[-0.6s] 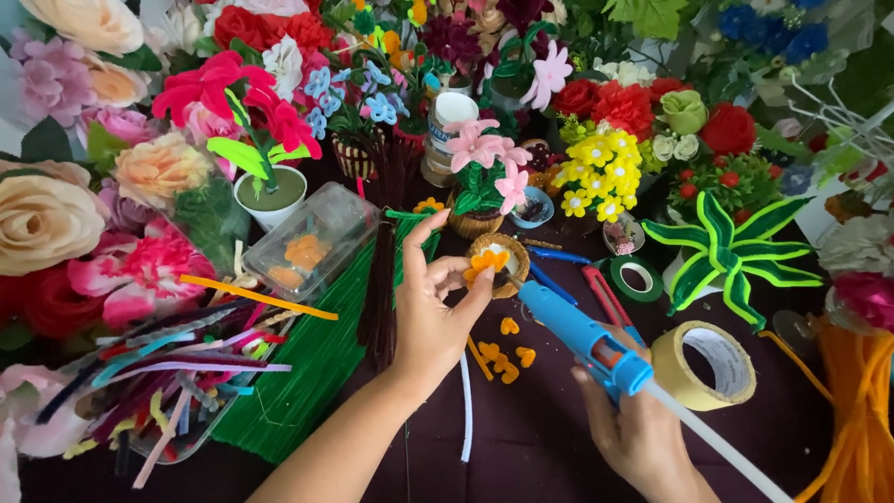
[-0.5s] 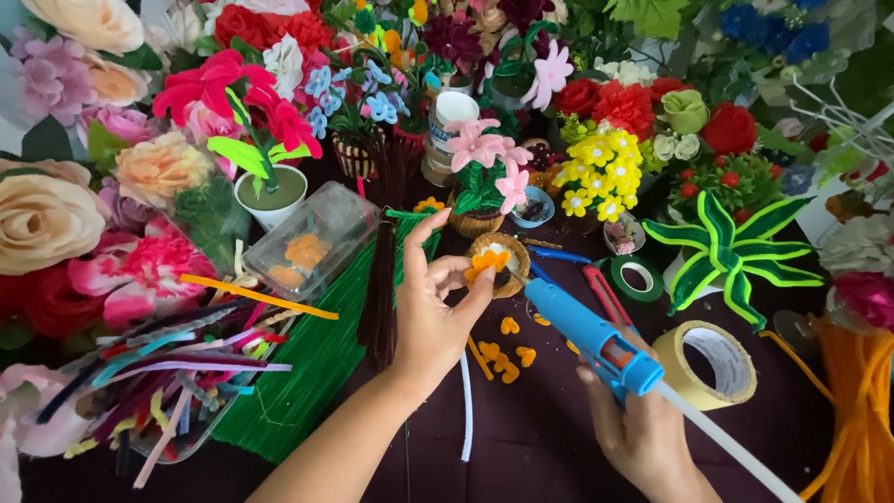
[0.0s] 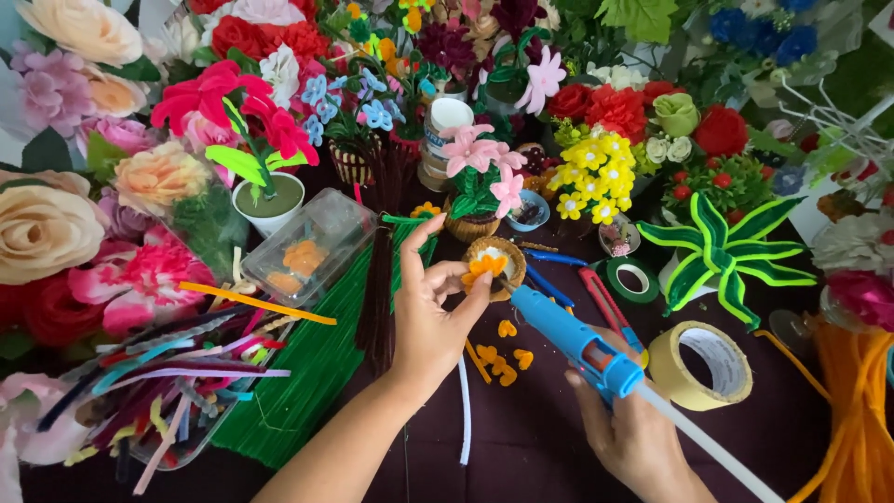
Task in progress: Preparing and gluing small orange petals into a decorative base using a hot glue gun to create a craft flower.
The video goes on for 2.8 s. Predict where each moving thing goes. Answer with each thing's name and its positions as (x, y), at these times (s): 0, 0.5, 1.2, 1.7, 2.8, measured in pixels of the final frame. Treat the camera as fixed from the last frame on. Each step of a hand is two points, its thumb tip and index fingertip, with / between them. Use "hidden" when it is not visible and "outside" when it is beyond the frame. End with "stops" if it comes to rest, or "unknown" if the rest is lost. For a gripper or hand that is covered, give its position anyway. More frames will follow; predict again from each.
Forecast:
blue hot glue gun: (576, 341) (604, 344) (644, 355) (752, 375) (715, 359)
right hand: (573, 379)/(585, 340) (594, 383)/(600, 341) (631, 392)/(634, 361) (747, 399)/(752, 442) (542, 318)/(543, 316)

